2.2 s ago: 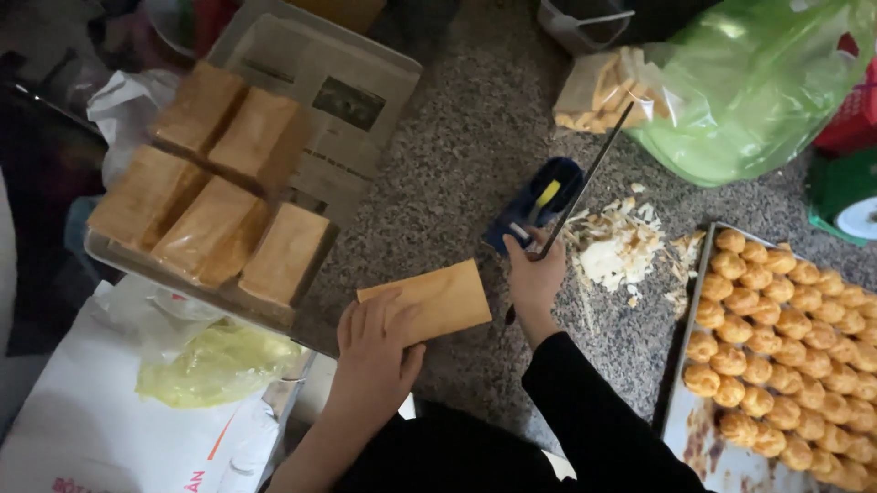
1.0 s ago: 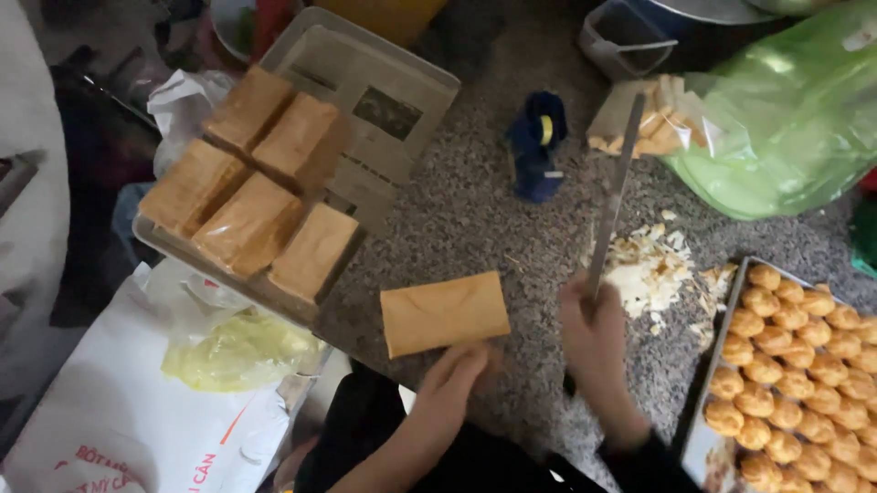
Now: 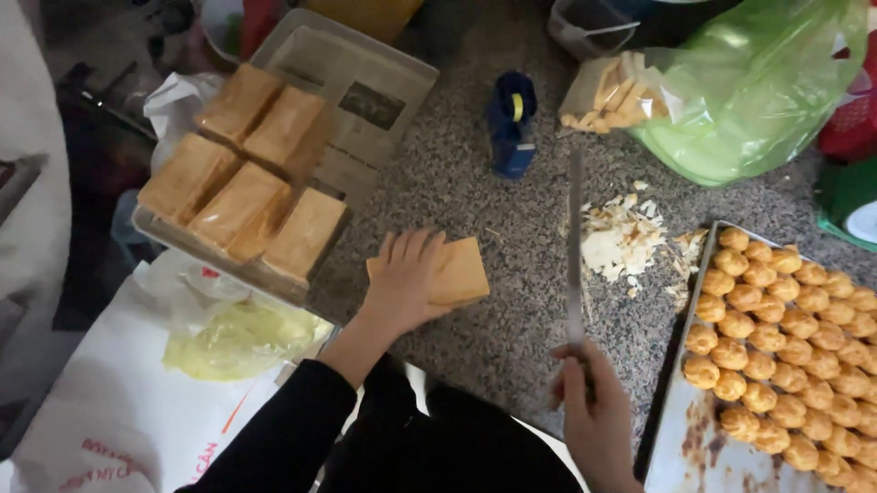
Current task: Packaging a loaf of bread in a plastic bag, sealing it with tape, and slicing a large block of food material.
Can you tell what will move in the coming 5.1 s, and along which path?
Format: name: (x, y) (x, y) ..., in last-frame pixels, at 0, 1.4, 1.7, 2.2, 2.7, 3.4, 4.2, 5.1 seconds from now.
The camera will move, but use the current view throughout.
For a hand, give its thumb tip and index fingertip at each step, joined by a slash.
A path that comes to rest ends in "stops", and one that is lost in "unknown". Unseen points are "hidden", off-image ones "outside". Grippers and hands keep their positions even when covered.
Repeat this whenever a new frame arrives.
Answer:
long knife with black handle: (575, 281) (516, 314) (516, 314) (506, 296) (499, 283) (497, 285) (505, 304) (491, 277)
left hand: (454, 308)/(444, 238) (489, 285)/(464, 222) stops
right hand: (569, 365)/(560, 350) (544, 388)/(544, 359) (543, 386)/(543, 358) (530, 359)/(532, 334) (526, 342)/(527, 323) (526, 350)/(524, 326) (532, 370)/(530, 344) (516, 339)/(513, 316)

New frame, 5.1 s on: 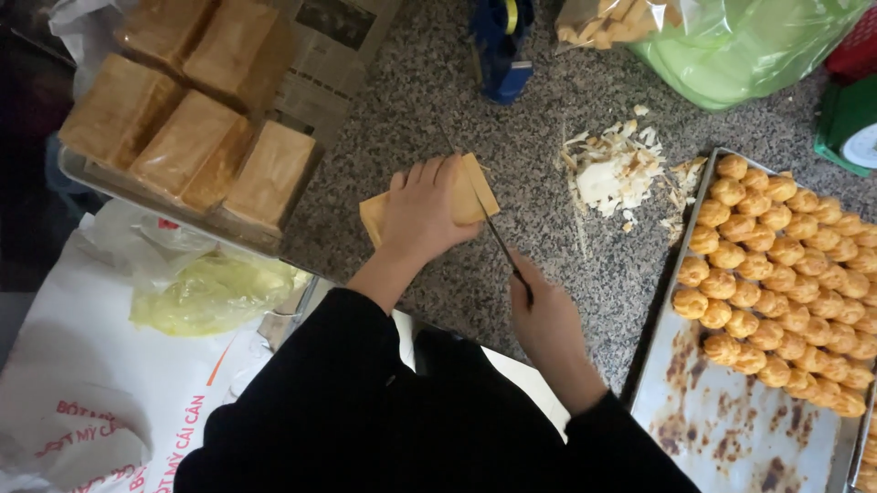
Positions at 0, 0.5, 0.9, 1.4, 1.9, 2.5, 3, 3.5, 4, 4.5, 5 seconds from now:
long knife with black handle: (488, 216) (479, 199) (497, 243) (501, 248) (487, 219) (483, 217) (474, 193) (473, 193) (495, 243) (487, 223) (475, 204)
left hand: (481, 225)/(454, 158) (482, 226)/(455, 159) (480, 223)/(455, 156) (480, 224)/(455, 159) (480, 224)/(455, 157) (478, 223)/(455, 159) (483, 225)/(455, 159) (481, 225)/(454, 158) (467, 240)/(445, 160) (463, 232)/(440, 167) (463, 231)/(441, 168)
right hand: (516, 281)/(512, 257) (506, 265)/(502, 244) (520, 308)/(519, 280) (525, 308)/(523, 282) (516, 286)/(512, 259) (511, 282)/(507, 255) (500, 256)/(497, 235) (504, 257)/(501, 239) (522, 305)/(519, 280) (513, 285)/(512, 263) (500, 264)/(499, 243)

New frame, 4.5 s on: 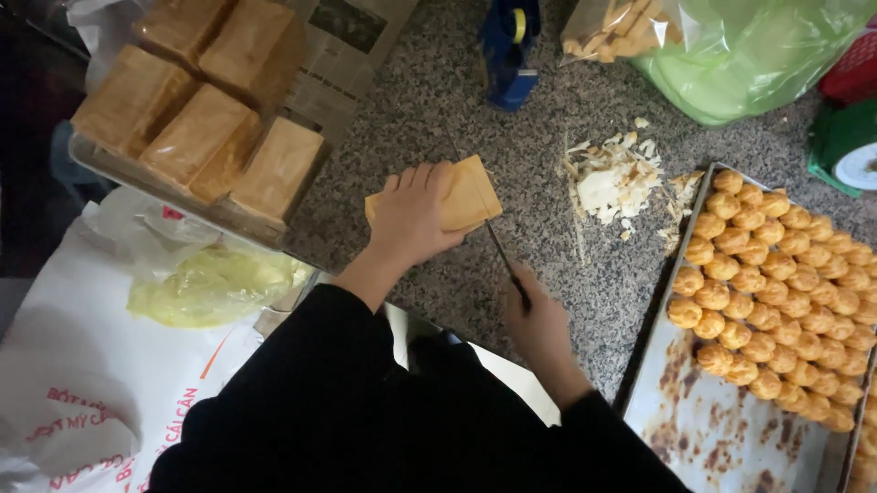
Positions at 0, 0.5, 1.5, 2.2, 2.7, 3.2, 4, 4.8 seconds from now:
long knife with black handle: (489, 225) (478, 204) (477, 201) (473, 194) (472, 194) (483, 219) (471, 194) (490, 237)
right hand: (513, 286)/(513, 265) (501, 264)/(501, 244) (503, 265)/(502, 246) (499, 250)/(497, 233) (503, 251)/(500, 232) (511, 274)/(511, 257) (500, 251)/(497, 231) (517, 296)/(516, 271)

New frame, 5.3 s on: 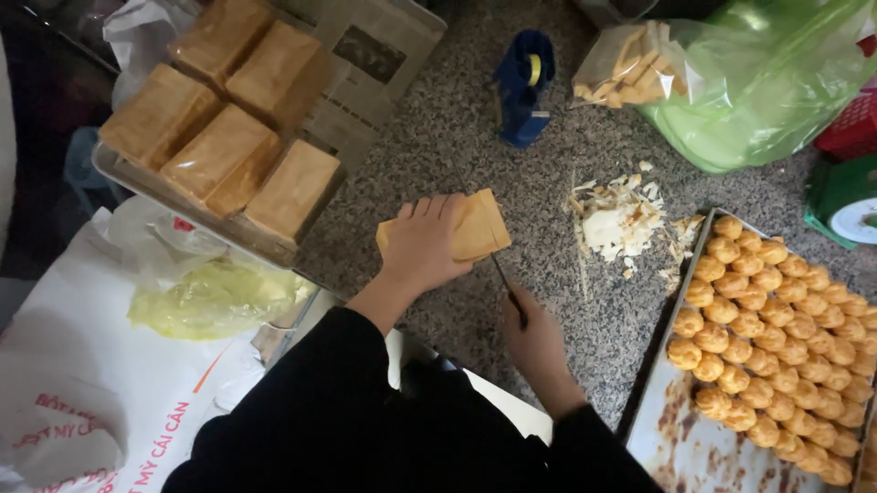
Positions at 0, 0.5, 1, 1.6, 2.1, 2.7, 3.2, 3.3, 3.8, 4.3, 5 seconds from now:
long knife with black handle: (486, 244) (481, 227) (479, 223) (478, 223) (486, 247) (485, 239) (491, 258) (482, 234) (485, 246) (488, 255) (480, 231)
right hand: (511, 301)/(508, 278) (508, 285)/(504, 265) (507, 281)/(505, 263) (507, 282)/(506, 265) (514, 310)/(513, 290) (510, 301)/(509, 280) (515, 321)/(514, 301) (507, 298)/(506, 278) (511, 307)/(512, 291) (513, 316)/(513, 298) (505, 294)/(502, 274)

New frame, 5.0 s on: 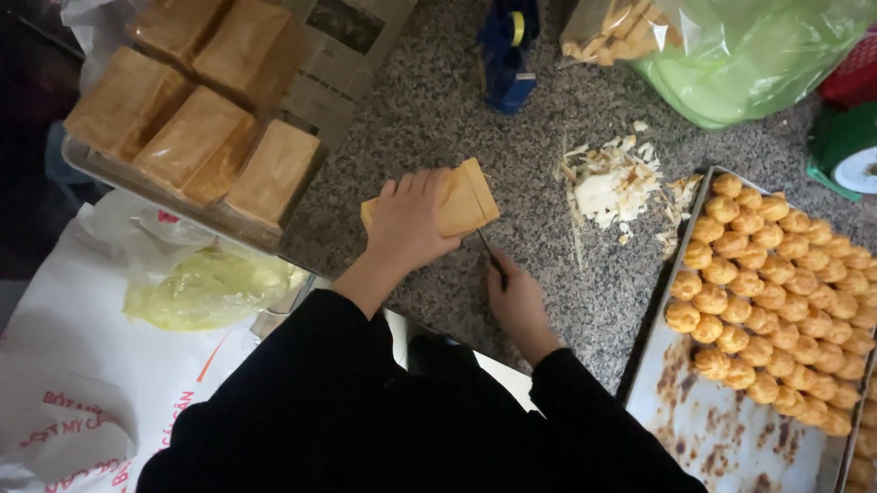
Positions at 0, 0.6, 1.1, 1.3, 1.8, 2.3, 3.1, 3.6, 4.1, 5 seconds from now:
long knife with black handle: (467, 207) (488, 227) (489, 257) (492, 262) (491, 258) (469, 208) (470, 214) (490, 267) (476, 238) (476, 240)
right hand: (496, 270)/(493, 249) (510, 297)/(510, 269) (511, 334)/(512, 305) (512, 335)/(514, 307) (513, 330)/(514, 304) (492, 267)/(492, 250) (492, 272)/(488, 252) (514, 332)/(515, 310) (495, 301)/(496, 276) (503, 304)/(503, 284)

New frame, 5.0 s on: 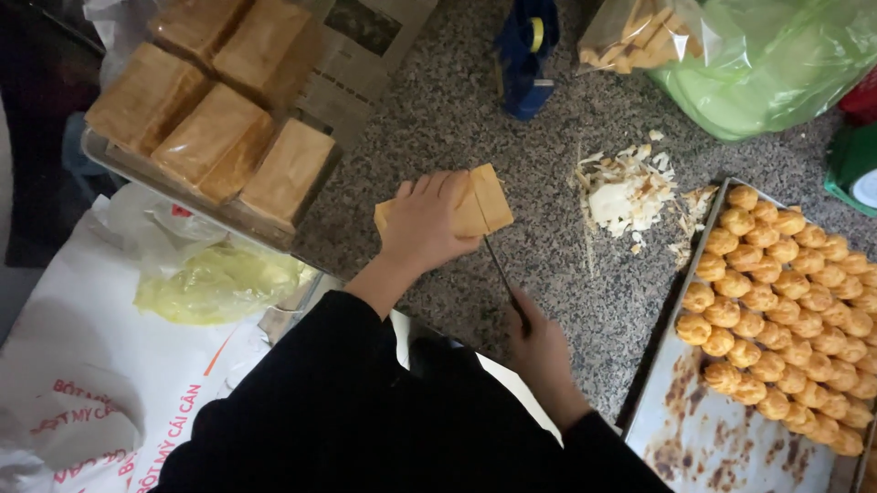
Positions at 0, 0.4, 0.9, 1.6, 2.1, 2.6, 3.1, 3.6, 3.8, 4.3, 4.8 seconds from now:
long knife with black handle: (489, 244) (486, 238) (479, 216) (478, 219) (480, 225) (495, 264) (489, 253) (473, 214) (493, 265) (474, 222) (469, 206)
right hand: (514, 309)/(515, 288) (507, 302)/(507, 279) (500, 278)/(497, 258) (501, 281)/(498, 256) (507, 286)/(504, 264) (519, 333)/(520, 310) (508, 316)/(511, 297) (492, 273)/(492, 250) (514, 328)/(515, 301) (496, 281)/(496, 260) (496, 266)/(489, 243)

